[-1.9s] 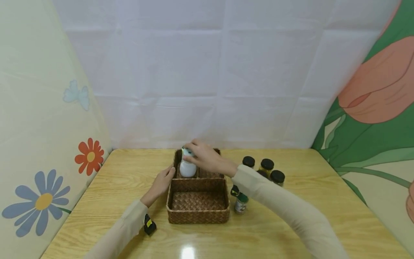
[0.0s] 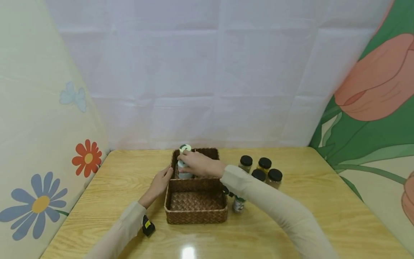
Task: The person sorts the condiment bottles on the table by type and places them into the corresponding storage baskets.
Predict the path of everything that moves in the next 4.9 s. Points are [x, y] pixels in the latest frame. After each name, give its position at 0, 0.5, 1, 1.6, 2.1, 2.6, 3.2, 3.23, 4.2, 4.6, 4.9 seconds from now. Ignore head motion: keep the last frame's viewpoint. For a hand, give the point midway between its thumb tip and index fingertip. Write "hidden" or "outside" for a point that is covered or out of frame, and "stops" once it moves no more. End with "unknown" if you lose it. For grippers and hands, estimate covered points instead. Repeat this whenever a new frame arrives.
right hand: [186, 166] [186, 165] [190, 162] [198, 158] [205, 164] [214, 173] [224, 175] [225, 175] [239, 193] [243, 200] [244, 202]

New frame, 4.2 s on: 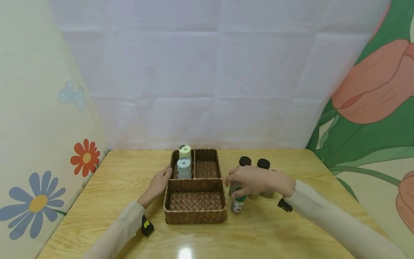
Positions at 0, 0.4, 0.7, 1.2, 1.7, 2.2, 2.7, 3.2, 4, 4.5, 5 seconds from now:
small green-capped spice bottle: [238, 201] [238, 201] [238, 201] [238, 201] [238, 202] [239, 202] [236, 193] [233, 189] [229, 175] [225, 167] [220, 162]
right hand: [237, 194] [242, 201] [243, 202] [243, 202] [244, 203] [245, 202] [244, 195] [239, 188] [235, 172] [232, 164] [226, 159]

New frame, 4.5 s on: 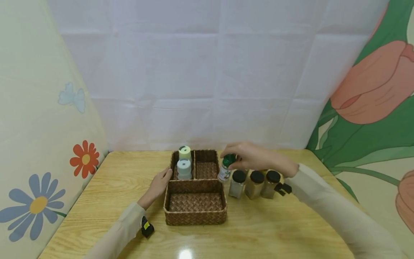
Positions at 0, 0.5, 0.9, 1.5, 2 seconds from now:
small green-capped spice bottle: [226, 168] [221, 162] [217, 160] [214, 157] [209, 154]
right hand: [233, 165] [227, 160] [222, 157] [219, 155] [215, 151]

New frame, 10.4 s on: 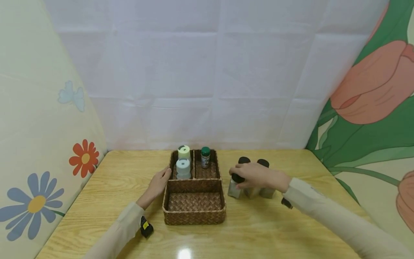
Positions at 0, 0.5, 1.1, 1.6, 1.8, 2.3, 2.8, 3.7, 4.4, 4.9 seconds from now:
black-lidded jar of white seasoning: [235, 185] [235, 185] [235, 185] [236, 185] [237, 184] [237, 180] [236, 172] [230, 160] [224, 158] [218, 158]
right hand: [241, 182] [241, 183] [241, 184] [241, 183] [241, 182] [241, 176] [240, 168] [233, 154] [228, 153] [221, 153]

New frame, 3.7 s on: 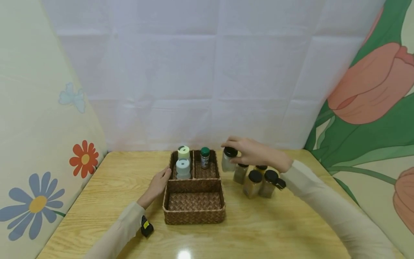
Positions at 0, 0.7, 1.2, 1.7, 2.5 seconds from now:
black-lidded jar of white seasoning: [229, 160] [223, 158] [217, 158] [211, 159] [209, 163]
right hand: [233, 155] [227, 153] [221, 153] [215, 155] [213, 161]

